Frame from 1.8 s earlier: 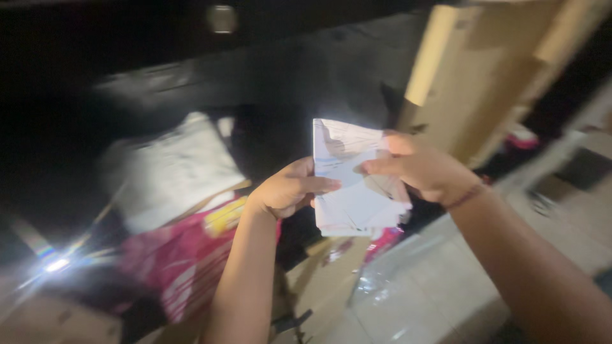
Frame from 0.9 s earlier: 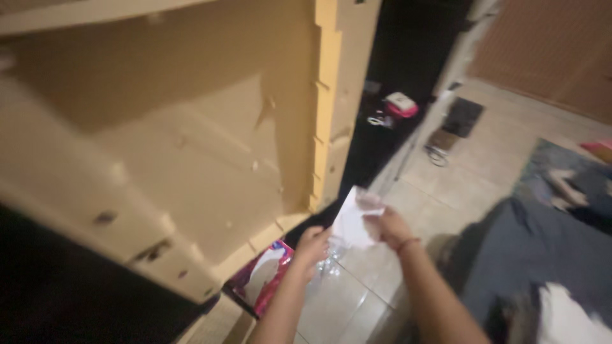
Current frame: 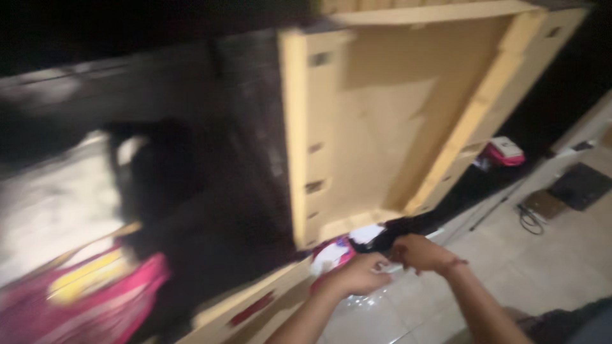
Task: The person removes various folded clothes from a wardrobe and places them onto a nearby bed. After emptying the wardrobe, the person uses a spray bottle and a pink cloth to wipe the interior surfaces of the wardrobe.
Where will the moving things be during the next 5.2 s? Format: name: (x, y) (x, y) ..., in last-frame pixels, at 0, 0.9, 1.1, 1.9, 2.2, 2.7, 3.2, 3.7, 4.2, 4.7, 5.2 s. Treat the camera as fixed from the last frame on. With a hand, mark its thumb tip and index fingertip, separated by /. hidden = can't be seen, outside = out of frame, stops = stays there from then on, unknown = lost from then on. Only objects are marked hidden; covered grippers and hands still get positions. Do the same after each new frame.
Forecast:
stack of folded clothes with pale ribbed top: (55, 205) (55, 205) (55, 205) (43, 167) (73, 148) (112, 137) (123, 133) (91, 121) (68, 175) (38, 218) outside
left hand: (391, 275)/(384, 265) outside outside outside outside outside/(3, 183) outside/(27, 161) outside/(50, 180) outside/(5, 158) outside outside/(68, 303)
right hand: (399, 257)/(398, 259) outside outside/(32, 213) (2, 143)/(7, 150) (4, 112)/outside (52, 88)/(44, 86) (59, 78)/(59, 74) (75, 55)/(68, 45) (44, 106)/(17, 109) (101, 163)/(96, 170) outside/(270, 281)

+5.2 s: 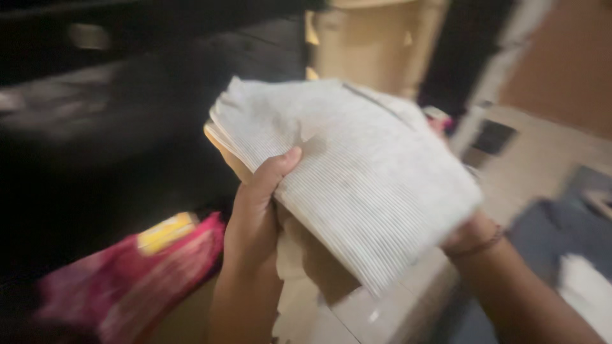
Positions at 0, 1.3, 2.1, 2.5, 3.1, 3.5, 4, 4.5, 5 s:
stack of folded clothes with pale ribbed top: (344, 177) outside outside outside hidden hidden hidden hidden hidden
pink plaid cloth: (134, 287) (134, 287) (134, 287) (134, 287) (134, 287) outside outside (26, 325) (26, 290)
left hand: (287, 154)/(306, 140) outside outside (495, 224)/(497, 199) (72, 224)/(46, 198) outside outside outside outside
right hand: (433, 121)/(378, 124) outside outside (476, 247)/(483, 247) (74, 261)/(52, 253) outside outside/(4, 316) (28, 263)/(41, 261) (68, 213)/(74, 208)

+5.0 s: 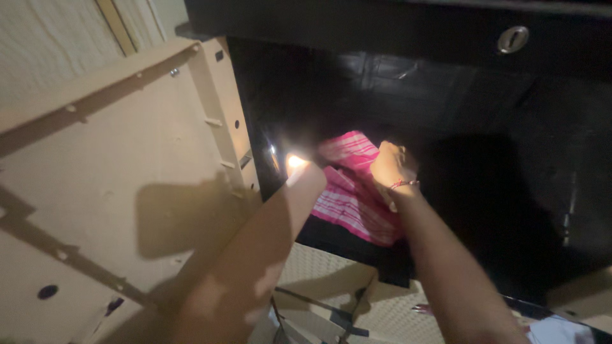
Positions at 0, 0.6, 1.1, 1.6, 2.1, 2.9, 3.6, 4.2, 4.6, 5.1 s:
pink plaid cloth: (352, 191) (351, 200) (357, 194) (384, 185) stops
small spray bottle with yellow label: hidden hidden (392, 197) (430, 193) (428, 169) (478, 160) (446, 147) (445, 186) (516, 178) (490, 185)
left hand: (311, 184)/(313, 166) (314, 177)/(316, 159) (327, 190)/(331, 169) (414, 202)/(412, 170) (431, 184)/(414, 190) (407, 172)/(390, 157) (391, 163)/(377, 135) (391, 163)/(376, 137) stops
right hand: (381, 159)/(384, 157) (353, 170)/(362, 155) (372, 187)/(390, 180) (426, 189)/(425, 172) (443, 168)/(442, 150) (468, 164)/(491, 134) (437, 152)/(448, 125) (437, 193)/(445, 160) (505, 180)/(534, 147) (472, 116)/(489, 109)

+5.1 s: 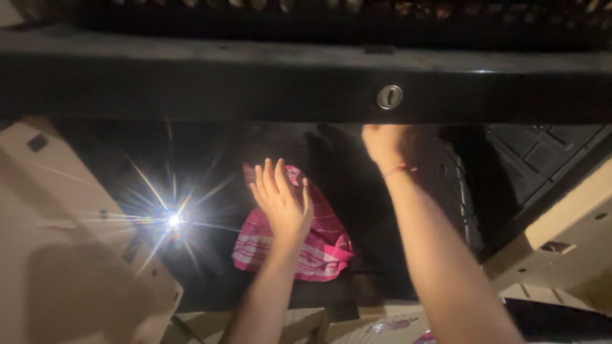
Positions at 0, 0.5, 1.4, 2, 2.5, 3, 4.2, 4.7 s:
pink plaid cloth: (304, 234) (304, 234) (316, 230) (294, 180) (313, 186) (330, 183) (338, 168) (317, 216)
small spray bottle with yellow label: (402, 178) (386, 185) stops
left hand: (304, 180)/(279, 159) (303, 181)/(278, 160) (281, 174)/(262, 158) (276, 183)/(272, 174) (270, 182)/(253, 168) (318, 185)/(300, 159) (304, 182)/(278, 161) (306, 181)/(281, 158)
right hand: (370, 114)/(383, 104) (376, 168)/(401, 141) (324, 181)/(324, 172) (310, 120)/(313, 126) (301, 200)/(302, 175) (302, 209)/(297, 184) (317, 182)/(323, 164) (310, 204)/(309, 193)

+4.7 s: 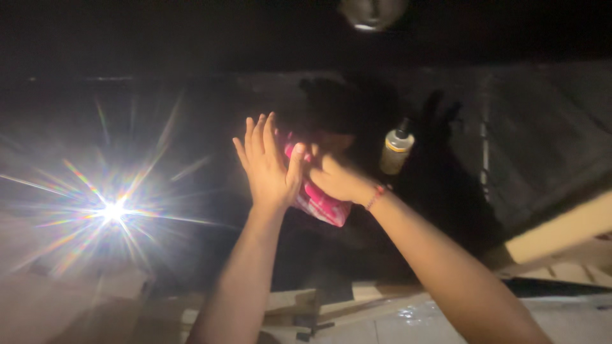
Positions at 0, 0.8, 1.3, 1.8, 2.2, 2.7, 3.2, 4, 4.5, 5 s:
pink plaid cloth: (318, 186) (323, 201) (361, 141) (412, 153) (416, 144) (453, 131) (399, 222) (436, 158) (401, 155) (425, 147)
small spray bottle with yellow label: (397, 150) (278, 130) (256, 151) (274, 151) stops
left hand: (303, 145)/(271, 116) (298, 142)/(271, 125) (276, 149)/(237, 134) (352, 158)/(321, 119) (357, 137)/(353, 160) (381, 117)/(390, 121) (389, 133)/(389, 131) (395, 148)/(397, 137) (367, 123)/(375, 119) (389, 166)/(376, 105)
right hand: (308, 172)/(307, 159) (292, 134)/(309, 93) (380, 117)/(392, 120) (447, 72)/(433, 70) (491, 64)/(474, 53) (561, 97)/(509, 71) (380, 194)/(377, 169) (520, 52)/(506, 41) (454, 96)/(480, 62) (435, 99)/(435, 83)

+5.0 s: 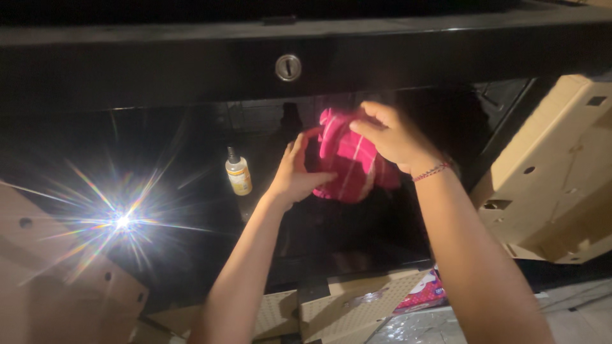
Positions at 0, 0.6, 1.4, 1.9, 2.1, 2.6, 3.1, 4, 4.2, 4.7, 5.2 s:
pink plaid cloth: (351, 158) (334, 199) (313, 163) (344, 156) (341, 155) (335, 153) (345, 143) (321, 163) (324, 194) (343, 181) (355, 178)
left hand: (332, 177)/(317, 132) (312, 165)/(280, 138) (305, 168)/(276, 154) (310, 175)/(283, 162) (306, 185)/(293, 169) (307, 169)/(280, 158) (303, 175)/(284, 164) (300, 170)/(276, 156) (303, 171)/(275, 157) (312, 174)/(284, 156) (314, 177)/(285, 158)
right hand: (355, 123)/(356, 112) (321, 175)/(329, 147) (289, 172)/(289, 160) (336, 146)/(335, 140) (333, 153)/(339, 150) (316, 160)/(324, 145) (329, 143)/(337, 129) (304, 175)/(303, 163) (301, 210)/(302, 195) (321, 195)/(325, 172) (329, 190)/(341, 171)

